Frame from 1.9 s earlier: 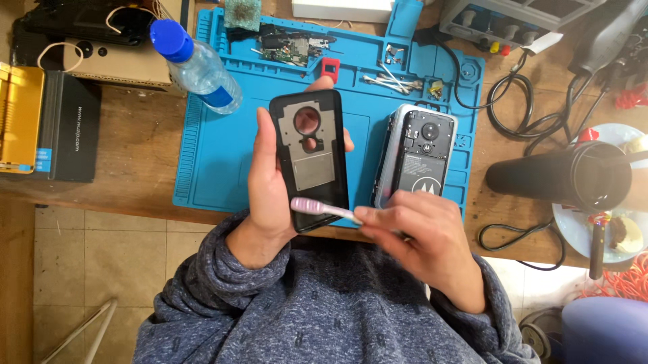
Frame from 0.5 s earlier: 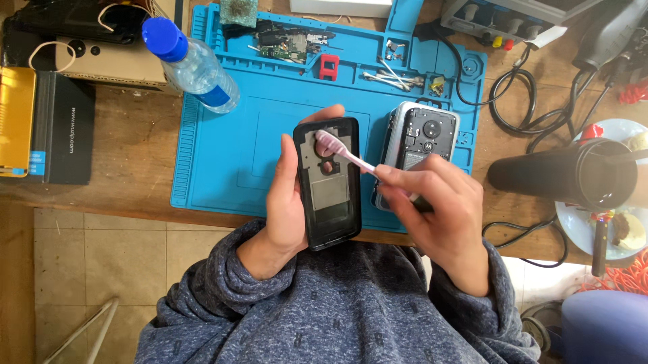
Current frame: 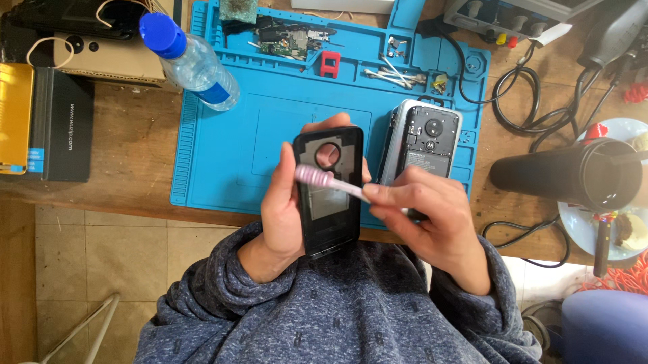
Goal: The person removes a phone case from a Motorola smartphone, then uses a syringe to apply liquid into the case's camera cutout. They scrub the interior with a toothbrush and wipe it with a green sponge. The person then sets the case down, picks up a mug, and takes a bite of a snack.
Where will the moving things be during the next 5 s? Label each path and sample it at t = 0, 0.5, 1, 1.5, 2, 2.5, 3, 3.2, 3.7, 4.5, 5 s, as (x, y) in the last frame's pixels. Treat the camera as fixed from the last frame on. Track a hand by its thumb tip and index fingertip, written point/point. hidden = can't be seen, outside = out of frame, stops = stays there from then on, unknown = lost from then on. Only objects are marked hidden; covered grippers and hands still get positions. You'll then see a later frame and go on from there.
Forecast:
black phone back case: (329, 191) (319, 188) (314, 184) (275, 169) (259, 167) (249, 171) (253, 177) (252, 178) (264, 174) (309, 145) (297, 141)
pink toothbrush: (356, 191) (378, 194) (381, 188) (401, 153) (335, 163) stops
green sponge cloth: (238, 9) (238, 9) (238, 9) (238, 9) (238, 9) (238, 9) (233, 1) (231, 3) (315, 44) (312, 178) (303, 180)
left hand: (287, 146)/(340, 121) (276, 142)/(330, 117) (270, 139)/(323, 110) (216, 141)/(267, 98) (207, 150)/(256, 120) (203, 152)/(253, 122) (207, 154)/(262, 127) (206, 155)/(260, 126) (215, 133)/(267, 112) (260, 104)/(317, 74) (241, 114)/(294, 73)
right hand: (372, 207)/(370, 191) (391, 208)/(389, 196) (393, 203)/(393, 190) (415, 172)/(403, 154) (337, 155)/(324, 140) (291, 115)/(273, 65) (254, 49)/(235, 25) (257, 51)/(237, 16) (320, 42)/(316, 20) (324, 197)/(304, 182) (312, 192)/(300, 184)

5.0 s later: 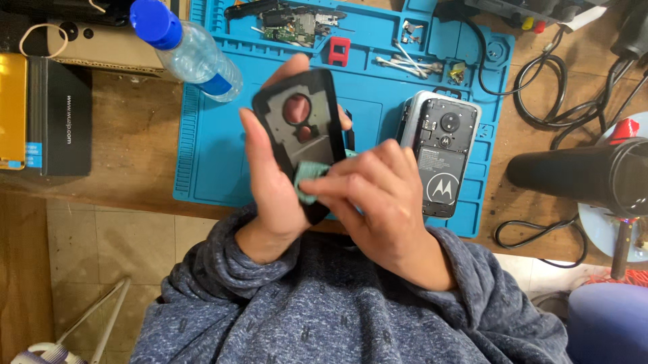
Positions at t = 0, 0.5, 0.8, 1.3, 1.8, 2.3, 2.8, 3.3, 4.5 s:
black phone back case: (303, 140) (298, 131) (318, 137) (303, 128) (313, 140) (315, 132) (297, 129) (321, 151) (333, 162)
green sponge cloth: (310, 180) (313, 181) (318, 162) (326, 202) (377, 161) (320, 195) (314, 190) (317, 130) (333, 122)
left hand: (243, 112)/(300, 65) (242, 138)/(283, 72) (283, 154)/(315, 92) (267, 130)/(290, 70) (256, 109)/(306, 60) (265, 105)/(301, 57) (240, 94)/(276, 52) (272, 112)/(324, 72) (291, 120)/(334, 84)
right hand: (318, 193)/(306, 184) (324, 185)/(316, 180) (332, 167)/(324, 161) (333, 196)/(323, 200) (405, 151)/(388, 155) (335, 199)/(321, 198) (328, 235)/(312, 193) (338, 169)/(310, 133) (345, 157)/(330, 118)

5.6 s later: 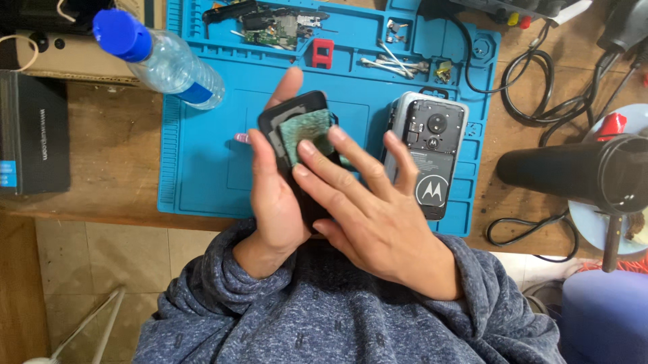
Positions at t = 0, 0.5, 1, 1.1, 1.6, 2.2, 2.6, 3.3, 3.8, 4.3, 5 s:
black phone back case: (300, 162) (326, 190) (325, 185) (326, 185) (335, 187) (342, 185) (359, 194) (345, 180) (317, 208) (307, 207) (315, 195)
green sponge cloth: (307, 135) (336, 171) (328, 182) (330, 184) (365, 160) (369, 173) (370, 143) (352, 142) (316, 168) (322, 157) (344, 161)
left hand: (252, 130)/(292, 78) (287, 174)/(333, 125) (281, 167)/(325, 120) (283, 162)/(331, 116) (294, 156)/(341, 110) (311, 178)/(335, 113) (334, 197)/(340, 118) (348, 230)/(317, 149) (327, 251)/(291, 202) (324, 262)/(268, 225) (302, 245)/(252, 195)
right hand: (314, 225)/(297, 169) (327, 199)/(334, 168) (341, 210)/(324, 197) (350, 213)/(329, 200) (383, 186)/(376, 172) (397, 187)/(387, 185) (377, 166)/(376, 148) (365, 169)/(345, 149) (337, 197)/(314, 174) (332, 176)/(319, 160) (355, 175)/(345, 165)

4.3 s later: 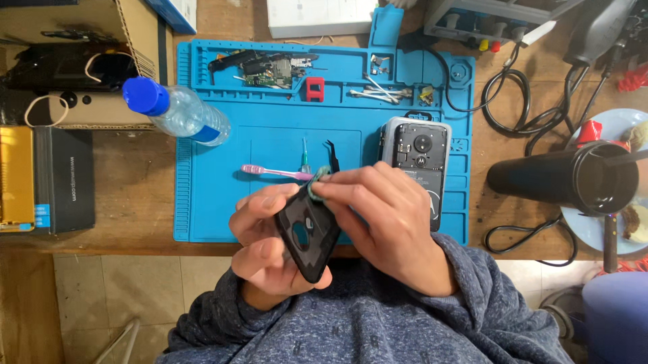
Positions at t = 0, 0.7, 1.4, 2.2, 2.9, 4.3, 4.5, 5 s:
black phone back case: (308, 229) (314, 218) (287, 184) (320, 179) (303, 188) (316, 194) (307, 192) (333, 196)
green sponge cloth: (319, 183) (337, 183) (343, 195) (330, 236) (390, 188) (310, 192) (307, 188) (312, 196)
left hand: (327, 277)/(274, 246) (305, 262)/(259, 221) (228, 162)/(259, 116) (287, 132)/(321, 110) (256, 138)/(302, 109) (275, 158)/(311, 134) (265, 157)/(296, 130) (300, 170)/(325, 148)
right hand: (328, 200)/(317, 186) (350, 197)/(340, 188) (356, 221)/(342, 206) (345, 233)/(330, 237) (404, 192)/(401, 188) (325, 241)/(312, 182) (327, 256)/(308, 204) (344, 225)/(333, 206)

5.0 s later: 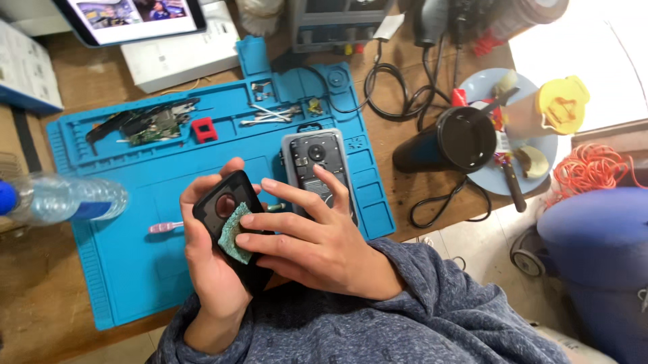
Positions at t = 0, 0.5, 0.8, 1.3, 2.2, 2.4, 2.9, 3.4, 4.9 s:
black phone back case: (235, 232) (243, 239) (247, 246) (180, 239) (234, 251) (267, 253) (271, 226) (260, 213) (251, 200)
green sponge cloth: (236, 234) (246, 232) (267, 242) (275, 171) (212, 159) stops
tall black mug: (449, 144) (449, 144) (449, 144) (449, 144) (449, 144) (449, 144) (446, 157) (474, 181) (515, 160)
left hand: (187, 219)/(215, 188) (197, 214)/(219, 179) (197, 208)/(225, 178) (113, 227)/(139, 185) (180, 227)/(215, 181) (217, 228)/(254, 184) (242, 192)/(254, 165) (238, 194)/(231, 157) (245, 185)/(232, 152)
right hand: (255, 256)/(238, 241) (267, 243)/(262, 242) (282, 245)/(279, 250) (274, 183)/(288, 191) (362, 259)/(371, 252) (485, 221)/(524, 196) (420, 177)/(478, 114) (472, 168)/(502, 127) (641, 165)/(614, 163)

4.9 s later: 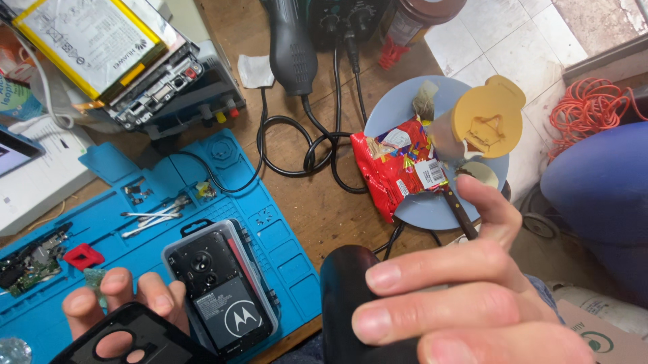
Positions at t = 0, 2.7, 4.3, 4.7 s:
tall black mug: (362, 308) (330, 228) stops
right hand: outside/(454, 356) (484, 184)/(494, 172) outside outside

